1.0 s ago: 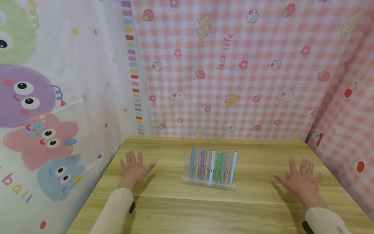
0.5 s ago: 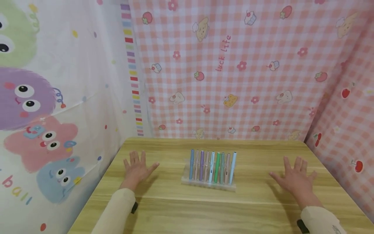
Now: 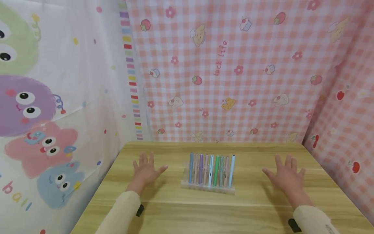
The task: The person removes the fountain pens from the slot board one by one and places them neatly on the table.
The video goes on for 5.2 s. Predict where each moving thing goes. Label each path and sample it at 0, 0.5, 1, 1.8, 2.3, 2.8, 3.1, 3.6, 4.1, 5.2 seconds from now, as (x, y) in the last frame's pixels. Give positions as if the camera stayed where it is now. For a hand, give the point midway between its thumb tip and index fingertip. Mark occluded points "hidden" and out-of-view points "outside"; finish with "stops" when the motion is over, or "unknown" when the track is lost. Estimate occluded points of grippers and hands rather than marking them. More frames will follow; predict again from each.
light blue fountain pen: (231, 171) (231, 171) (231, 171) (231, 171) (231, 171) (231, 171) (232, 171) (232, 171) (234, 169) (258, 165)
left hand: (159, 157) (168, 157) (175, 158) (180, 170) (182, 176) (182, 179) stops
right hand: (265, 159) (258, 157) (252, 157) (245, 162) (235, 168) (232, 170) (230, 170) (229, 170) (231, 167) (254, 166)

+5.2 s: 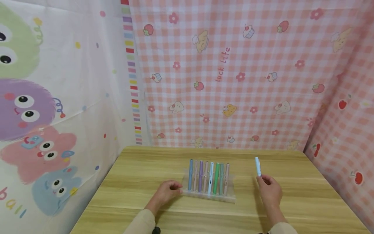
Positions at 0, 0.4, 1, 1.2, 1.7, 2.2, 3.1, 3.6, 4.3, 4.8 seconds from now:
light blue fountain pen: (259, 173) (256, 177) (255, 177) (256, 176) (250, 184) (245, 187) (244, 189) stops
right hand: (255, 174) (253, 179) (252, 179) (252, 177) (245, 182) (241, 186) (241, 186) (244, 186) (246, 185) (241, 177)

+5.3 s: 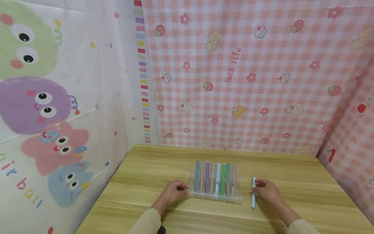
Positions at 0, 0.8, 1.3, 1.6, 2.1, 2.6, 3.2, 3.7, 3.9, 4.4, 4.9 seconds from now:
dusty pink fountain pen: (234, 180) (234, 180) (234, 180) (234, 180) (233, 180) (233, 180) (245, 175) (259, 179) (261, 182) (263, 188) (263, 191)
right hand: (250, 181) (249, 180) (237, 180) (233, 180) (231, 182) (230, 182) (241, 174) (254, 177) (256, 180) (259, 185) (258, 186)

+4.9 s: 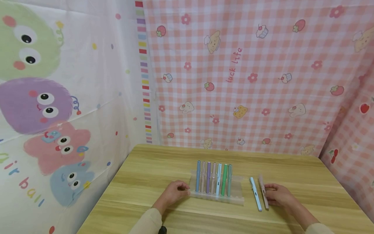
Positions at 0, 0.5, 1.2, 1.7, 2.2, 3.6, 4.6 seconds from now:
right hand: (260, 187) (258, 188) (258, 189) (258, 184) (248, 176) (228, 179) (231, 175)

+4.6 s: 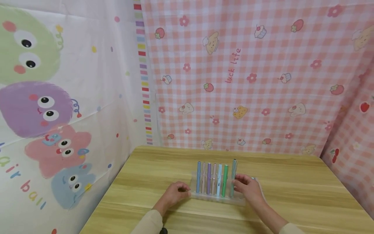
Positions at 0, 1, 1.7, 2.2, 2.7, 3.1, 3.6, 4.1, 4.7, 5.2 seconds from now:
gray-green fountain pen: (233, 178) (267, 185) (271, 192) (270, 193) (267, 193) (267, 196) stops
right hand: (231, 176) (261, 181) (265, 185) (264, 186) (262, 187) (261, 190) (262, 190) (264, 189) (262, 181) (253, 175)

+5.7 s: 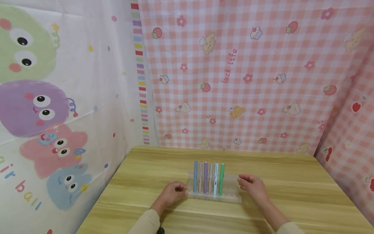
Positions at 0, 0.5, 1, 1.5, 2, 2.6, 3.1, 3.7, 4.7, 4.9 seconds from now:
bright green fountain pen: (221, 179) (221, 179) (221, 179) (221, 179) (224, 175) (235, 174) (247, 175) (261, 179) (272, 186) (272, 189)
right hand: (236, 175) (226, 178) (220, 179) (218, 180) (222, 174) (232, 173) (243, 174) (256, 178) (267, 184) (268, 185)

